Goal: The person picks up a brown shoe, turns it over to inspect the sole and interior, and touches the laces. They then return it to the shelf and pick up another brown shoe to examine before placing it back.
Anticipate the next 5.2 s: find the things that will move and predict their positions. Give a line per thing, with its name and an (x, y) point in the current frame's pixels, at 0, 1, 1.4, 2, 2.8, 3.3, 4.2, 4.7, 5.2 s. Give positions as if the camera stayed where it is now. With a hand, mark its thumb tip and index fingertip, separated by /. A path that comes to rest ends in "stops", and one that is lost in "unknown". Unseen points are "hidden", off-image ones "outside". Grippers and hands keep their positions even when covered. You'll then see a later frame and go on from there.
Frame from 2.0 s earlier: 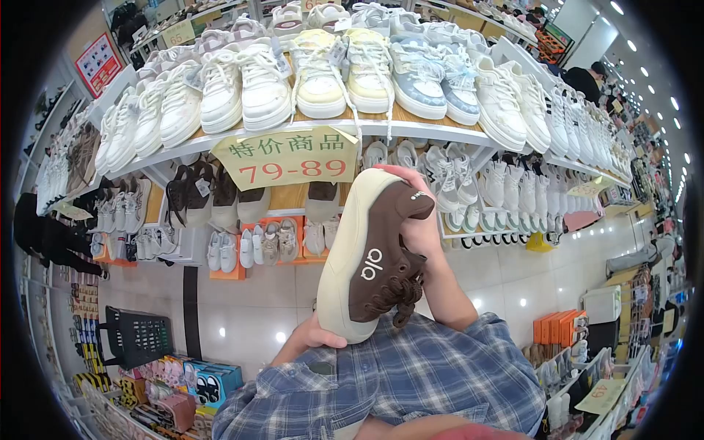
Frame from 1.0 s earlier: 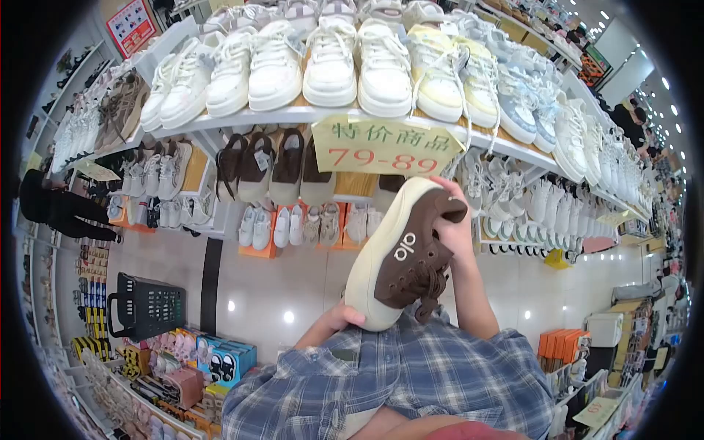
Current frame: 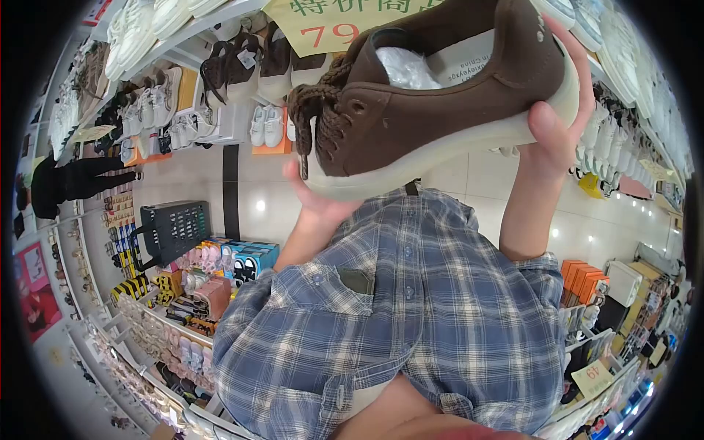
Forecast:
brown sneaker with cream sole: (431, 104) (407, 151) (358, 124) (345, 77) (353, 74) stops
brown sneaker with cream sole and price tag: (309, 68) (309, 68) (309, 68) (309, 68) (309, 68) (294, 79) (363, 158) (375, 152) (457, 178)
left hand: (283, 161)/(341, 118) (371, 188)/(375, 170) (338, 168)/(345, 156) (361, 98)/(323, 79) (308, 73)/(309, 78) (276, 109)/(290, 105) (299, 182)/(320, 168) (284, 179)/(311, 149) (352, 214)/(367, 167)
right hand: (546, 113)/(545, 20) (442, 125)/(445, 121) (417, 96)/(415, 93) (442, 141)/(435, 142) (430, 150)/(424, 152) (429, 151)/(423, 153) (392, 144)/(394, 110) (441, 148)/(443, 109) (528, 214)/(531, 144)

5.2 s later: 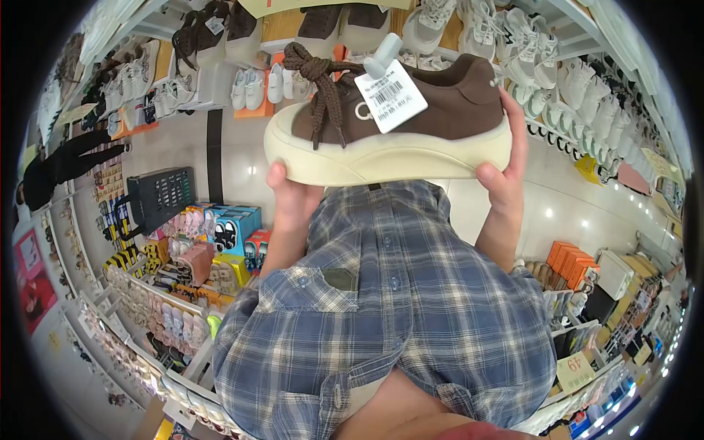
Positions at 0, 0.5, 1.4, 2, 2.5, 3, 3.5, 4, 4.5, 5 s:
brown sneaker with cream sole and price tag: (389, 121) (441, 174) (505, 249) (405, 282) (374, 325) (400, 349) (424, 299) (438, 273) (462, 251) (458, 261)
left hand: (267, 164)/(300, 117) (326, 229)/(319, 149) (383, 276)/(369, 159) (305, 274)/(313, 154) (263, 245)/(288, 111) (274, 267)/(293, 142) (307, 265)/(356, 149) (302, 268)/(369, 177) (348, 279)/(371, 177) (334, 318)/(357, 190)
right hand: (479, 165)/(492, 84) (524, 207)/(527, 116) (534, 249)/(564, 252) (444, 309)/(456, 322) (441, 346)/(583, 296) (447, 365)/(514, 378) (493, 341)/(597, 213) (525, 234)/(588, 178) (529, 220)/(588, 184) (522, 211)/(574, 172)

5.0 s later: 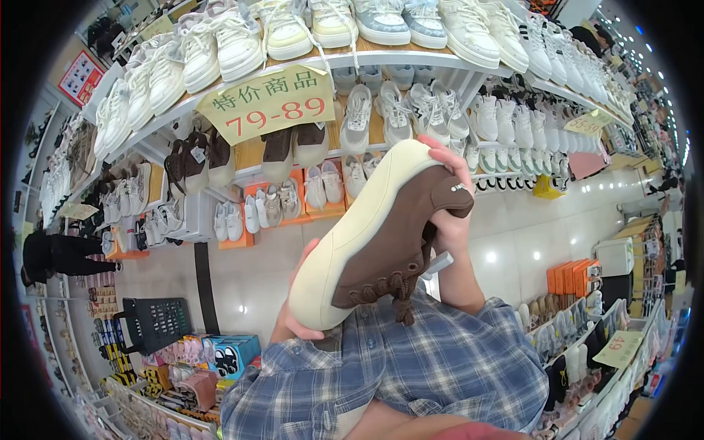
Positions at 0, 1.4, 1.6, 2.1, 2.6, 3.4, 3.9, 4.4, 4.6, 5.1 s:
brown sneaker with cream sole and price tag: (377, 234) (344, 258) (349, 271) (357, 275) (352, 254) (347, 236) (370, 230) (360, 220) (358, 222) (347, 224)
left hand: (320, 340)/(315, 236) (294, 317)/(277, 216) (290, 344)/(268, 235) (315, 347)/(284, 242) (313, 331)/(293, 229) (263, 285)/(273, 217) (266, 240)/(310, 223) (252, 250)/(271, 221) (256, 250)/(286, 226) (265, 277)/(276, 228)
right hand: (420, 200)/(435, 153) (416, 271)/(417, 191) (419, 286)/(424, 202) (454, 276)/(436, 204) (441, 237)/(425, 194) (412, 259)/(420, 185) (408, 277)/(425, 180) (417, 204)/(412, 171) (425, 195)/(414, 182) (433, 216)/(431, 159)

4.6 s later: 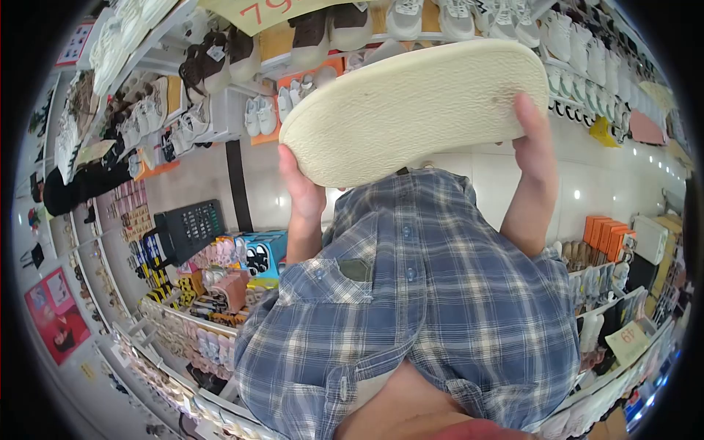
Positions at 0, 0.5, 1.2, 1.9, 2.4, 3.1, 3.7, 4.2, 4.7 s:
brown sneaker with cream sole and price tag: (412, 112) (378, 116) (370, 182) (298, 155) (232, 171) (228, 72) (248, 42) (250, 31) (250, 31)
left hand: (270, 148)/(313, 114) (278, 184)/(301, 118) (293, 216)/(260, 131) (345, 197)/(278, 170) (275, 196)/(236, 172) (253, 107)/(243, 101) (267, 64)/(268, 63) (263, 63)/(271, 66) (230, 67)/(239, 69)
right hand: (513, 93)/(493, 74) (528, 126)/(521, 49) (468, 225)/(491, 112) (384, 118)/(376, 105) (281, 119)/(283, 114) (307, 61)/(316, 56) (302, 54)/(306, 56) (309, 58)/(311, 62) (291, 91)/(291, 93)

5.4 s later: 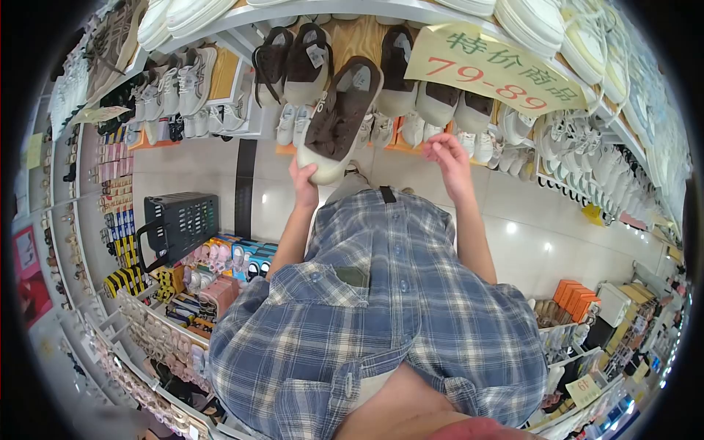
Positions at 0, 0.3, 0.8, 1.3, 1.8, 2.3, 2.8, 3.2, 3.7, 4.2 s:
brown sneaker with cream sole: (339, 119) (374, 150) (463, 172) (485, 168) (468, 159) (463, 170) (449, 165) (478, 187) (488, 189) (487, 188)
left hand: (310, 166)/(310, 144) (327, 208)/(323, 162) (395, 228)/(378, 174) (409, 232)/(414, 164) (390, 230)/(389, 151) (383, 242)/(380, 151) (329, 223)/(367, 161) (369, 254)/(387, 166) (388, 256)/(399, 180) (393, 255)/(403, 181)
right hand: (434, 146)/(431, 140) (473, 172)/(477, 156) (498, 210)/(502, 204) (519, 221)/(526, 215) (498, 204)/(515, 192) (495, 211)/(514, 202) (557, 225)/(593, 200) (560, 219)/(600, 153) (557, 199)/(598, 148) (531, 186)/(589, 154)

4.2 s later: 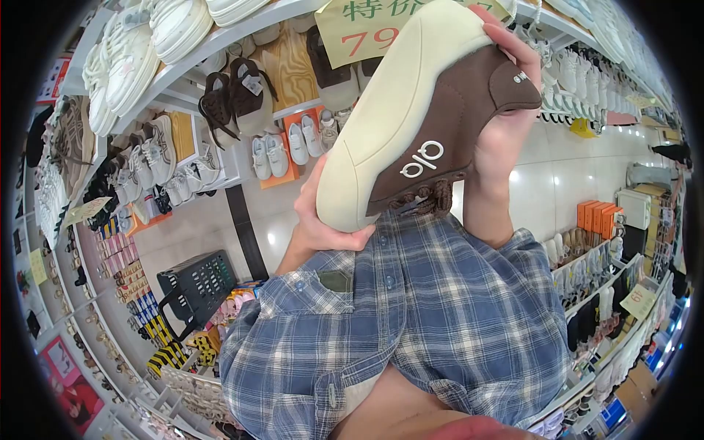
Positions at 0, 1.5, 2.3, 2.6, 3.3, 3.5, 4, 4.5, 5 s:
brown sneaker with cream sole: (424, 119) (403, 134) (396, 118) (394, 123) (399, 146) (397, 144) (387, 147) (390, 133) (382, 113)
left hand: (370, 228)/(345, 152) (296, 233)/(284, 106) (319, 207)/(293, 127) (292, 198)/(314, 140) (287, 225)/(304, 149) (288, 225)/(301, 147) (299, 217)/(290, 134) (320, 219)/(296, 121) (277, 195)/(287, 128)
right hand: (446, 85)/(496, 29) (503, 165)/(492, 27) (486, 87)/(481, 27) (444, 142)/(463, 45) (461, 170)/(474, 77) (456, 165)/(474, 81) (450, 143)/(456, 98) (477, 106)/(455, 73) (501, 150)/(480, 43)

